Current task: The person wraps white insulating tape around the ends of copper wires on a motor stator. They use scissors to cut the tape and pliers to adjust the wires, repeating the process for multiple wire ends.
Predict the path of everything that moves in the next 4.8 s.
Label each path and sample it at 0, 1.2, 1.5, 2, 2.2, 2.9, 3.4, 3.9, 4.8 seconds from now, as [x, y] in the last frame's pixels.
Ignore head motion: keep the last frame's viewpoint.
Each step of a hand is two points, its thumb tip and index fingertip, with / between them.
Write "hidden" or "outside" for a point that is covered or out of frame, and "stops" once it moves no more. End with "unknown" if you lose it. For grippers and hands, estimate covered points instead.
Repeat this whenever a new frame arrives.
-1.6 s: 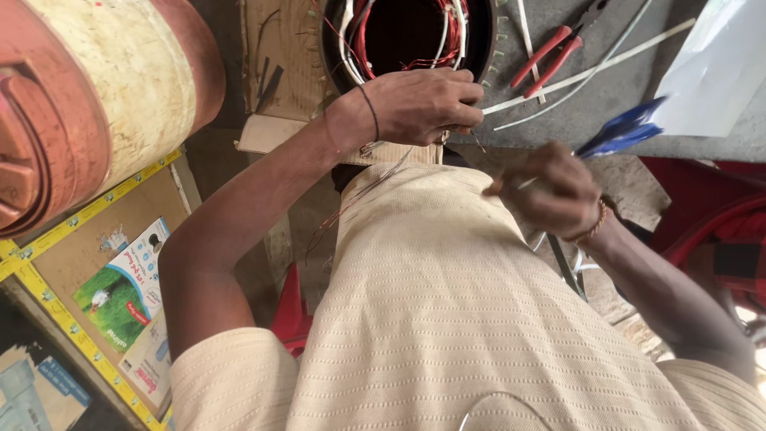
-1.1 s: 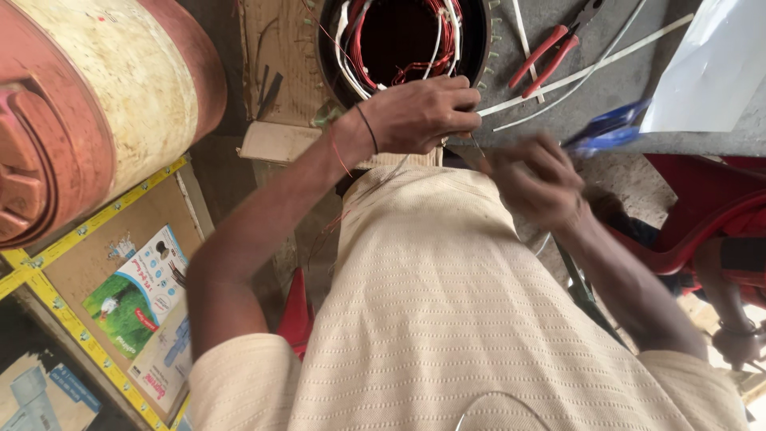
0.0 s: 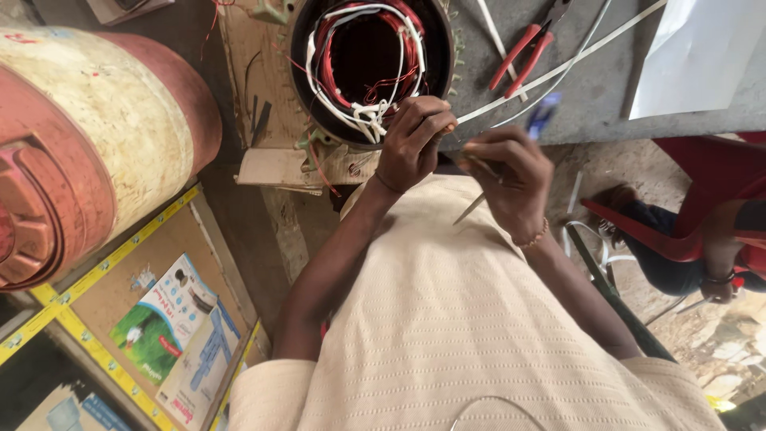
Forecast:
blue-handled scissors: [517, 146] [537, 144] [549, 148] [503, 142] [503, 143] [494, 176] [492, 133] [559, 131] [562, 130]
copper wire lead with white sleeve: [452, 127] [460, 126] [459, 126] [461, 123] [459, 120] [404, 94] [426, 112] [433, 118] [442, 129]
left hand: [450, 122]/[451, 120] [454, 125]/[458, 115] [449, 119]/[457, 115] [448, 126]/[456, 108] [447, 123]/[455, 107] [406, 97]/[419, 94] [430, 110]/[432, 104] [433, 109]/[442, 108] [439, 127]/[443, 124]
right hand: [461, 160]/[469, 152] [458, 147]/[480, 130] [459, 150]/[474, 148] [461, 138]/[474, 130] [459, 130]/[470, 122] [498, 103]/[504, 95] [431, 110]/[445, 92] [491, 147]/[503, 137] [484, 159]/[484, 169]

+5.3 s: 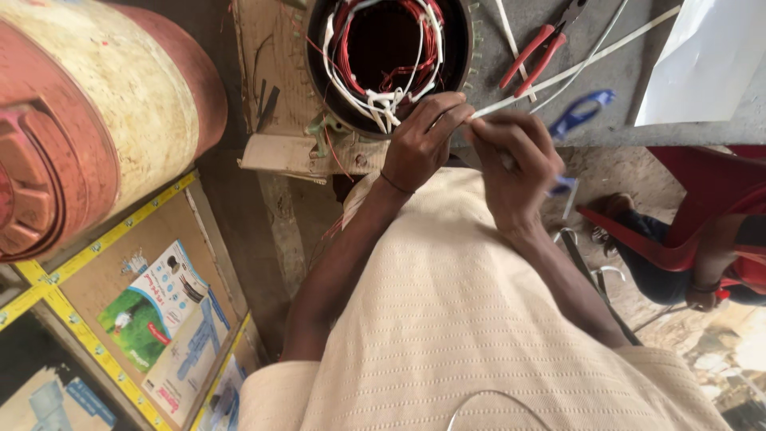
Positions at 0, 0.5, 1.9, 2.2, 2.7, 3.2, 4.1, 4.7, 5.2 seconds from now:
blue-handled scissors: [545, 141] [518, 131] [516, 128] [584, 160] [554, 156] [549, 150] [541, 145] [716, 195] [678, 183]
copper wire lead with white sleeve: [466, 120] [455, 116] [449, 123] [452, 128] [424, 123] [423, 109] [421, 115] [409, 98] [413, 87]
left hand: [454, 119]/[465, 106] [452, 118]/[461, 101] [447, 125]/[455, 110] [455, 125]/[459, 114] [417, 109]/[427, 94] [422, 96]/[431, 78] [422, 104]/[428, 93] [420, 68]/[422, 52] [417, 68]/[422, 54]
right hand: [468, 134]/[481, 130] [456, 122]/[468, 113] [446, 138]/[456, 128] [504, 179]/[521, 176] [513, 126]/[522, 120] [501, 118]/[509, 111] [498, 117]/[504, 108] outside unknown

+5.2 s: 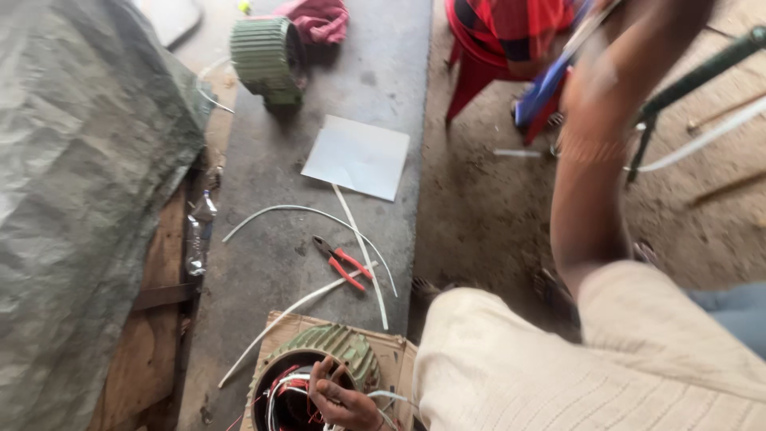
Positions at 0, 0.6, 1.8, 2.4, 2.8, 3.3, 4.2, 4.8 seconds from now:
blue-handled scissors: [394, 228] [393, 242] [407, 333] [397, 311] [385, 311] [366, 306] [381, 296] [396, 335]
copper wire lead with white sleeve: [341, 377] [356, 377] [353, 372] [380, 369] [382, 370] [388, 365] [389, 362] [382, 361]
left hand: [324, 380]/[324, 365] [344, 380]/[350, 362] [354, 365]/[350, 362] [382, 381]/[381, 378] [384, 378]/[380, 372] [391, 368]/[389, 373] [382, 368]/[388, 369] [380, 364]/[377, 363]

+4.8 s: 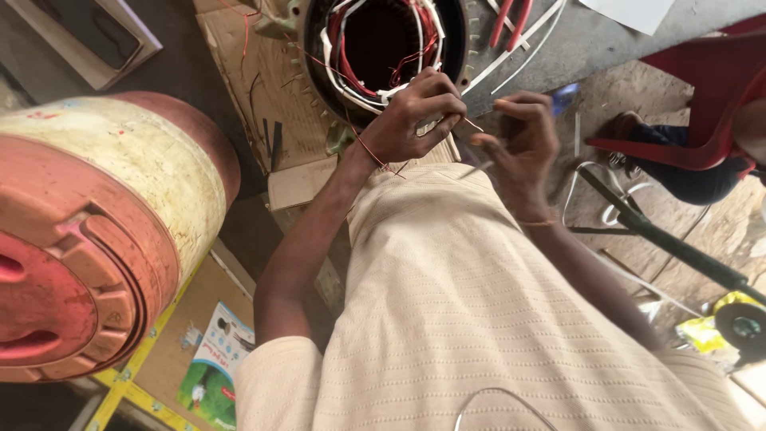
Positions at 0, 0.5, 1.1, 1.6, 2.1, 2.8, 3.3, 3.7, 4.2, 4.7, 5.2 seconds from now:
blue-handled scissors: [527, 129] [553, 143] [504, 153] [476, 129] [481, 142] [489, 142] [465, 132] [476, 137] [487, 160] [484, 124] [522, 119]
copper wire lead with white sleeve: [467, 121] [457, 119] [446, 116] [412, 106] [410, 110] [412, 114] [412, 106] [414, 101] [409, 91] [410, 116] [422, 116]
left hand: [459, 120]/[461, 116] [451, 118]/[451, 116] [441, 113]/[444, 108] [419, 100]/[420, 95] [419, 102]/[422, 99] [420, 102]/[422, 98] [420, 104]/[421, 91] [419, 100]/[420, 92] [402, 86]/[406, 75] [415, 88]/[420, 85] [425, 102]/[431, 102]
right hand: [475, 142]/[496, 108] [493, 151]/[511, 140] [468, 150]/[476, 144] [417, 118]/[422, 108] [417, 125]/[421, 123] [418, 136]/[428, 125] [406, 112]/[421, 94] [409, 123]/[417, 108] [448, 151]/[447, 129] [422, 130]/[426, 119] [450, 126]/[456, 129]

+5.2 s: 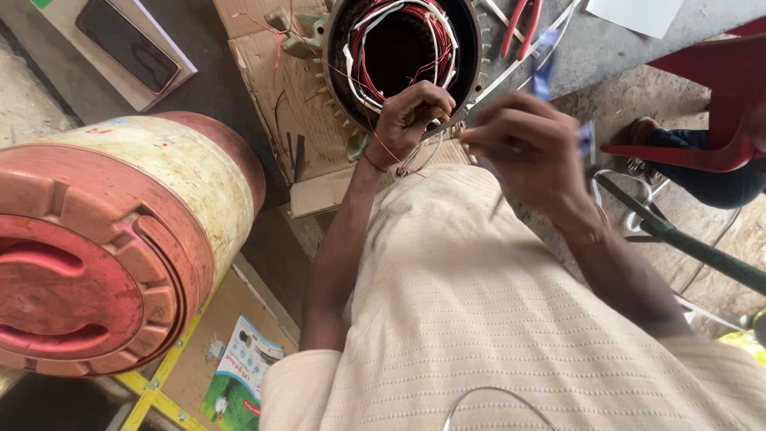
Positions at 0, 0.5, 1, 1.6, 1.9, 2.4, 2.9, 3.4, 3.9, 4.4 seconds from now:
blue-handled scissors: [536, 120] [504, 147] [530, 145] [534, 157] [497, 147] [519, 132] [501, 132] [499, 158] [509, 169] [562, 163]
copper wire lead with white sleeve: [438, 123] [459, 118] [460, 120] [461, 123] [465, 120] [429, 117] [443, 110] [471, 112] [478, 112] [477, 117]
left hand: [441, 109]/[446, 109] [453, 114]/[456, 113] [451, 114]/[454, 115] [456, 118]/[457, 115] [459, 116]/[460, 114] [427, 93]/[432, 94] [445, 100]/[451, 93] [466, 115]/[472, 109] [469, 113]/[483, 105] [469, 113]/[483, 106]
right hand: [467, 130]/[472, 132] [462, 125]/[473, 112] [485, 135]/[499, 121] [500, 143]/[509, 138] [465, 133]/[477, 118] [471, 125]/[470, 115] [470, 101]/[472, 87] [475, 116]/[481, 107] [502, 121]/[521, 102] [558, 133]/[568, 126]

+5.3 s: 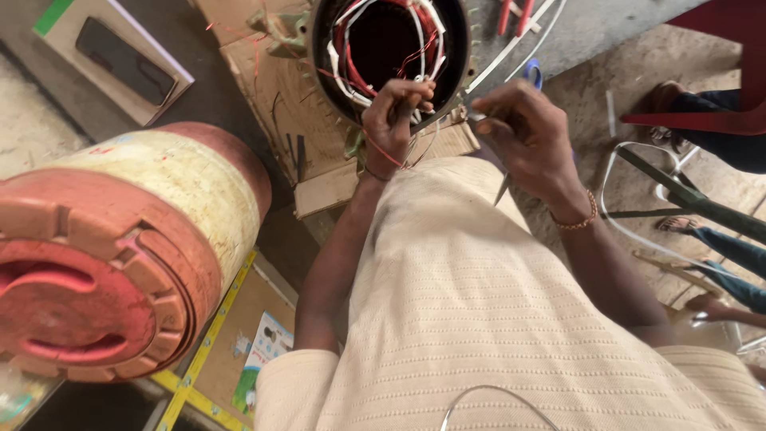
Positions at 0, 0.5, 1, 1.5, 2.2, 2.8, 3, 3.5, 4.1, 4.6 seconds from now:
blue-handled scissors: [517, 141] [477, 113] [520, 121] [562, 130] [539, 130] [510, 158] [487, 164] [532, 140] [520, 135] [554, 131]
copper wire lead with white sleeve: [419, 110] [409, 105] [442, 115] [453, 115] [454, 114] [454, 113] [456, 115] [456, 114] [451, 113] [430, 103]
left hand: [414, 90]/[423, 88] [419, 94]/[421, 93] [445, 106]/[446, 100] [450, 107]/[454, 101] [452, 112]/[454, 103] [454, 112]/[454, 102] [451, 114]/[455, 103] [452, 114]/[453, 105] [451, 114]/[450, 105] [432, 88]/[433, 84]
right hand: [481, 115]/[481, 106] [405, 102]/[415, 83] [453, 131]/[458, 126] [478, 138]/[487, 137] [471, 152]/[489, 132] [473, 144]/[478, 134] [456, 140]/[464, 121] [488, 134]/[497, 123] [462, 139]/[485, 115] [512, 130]/[529, 121]

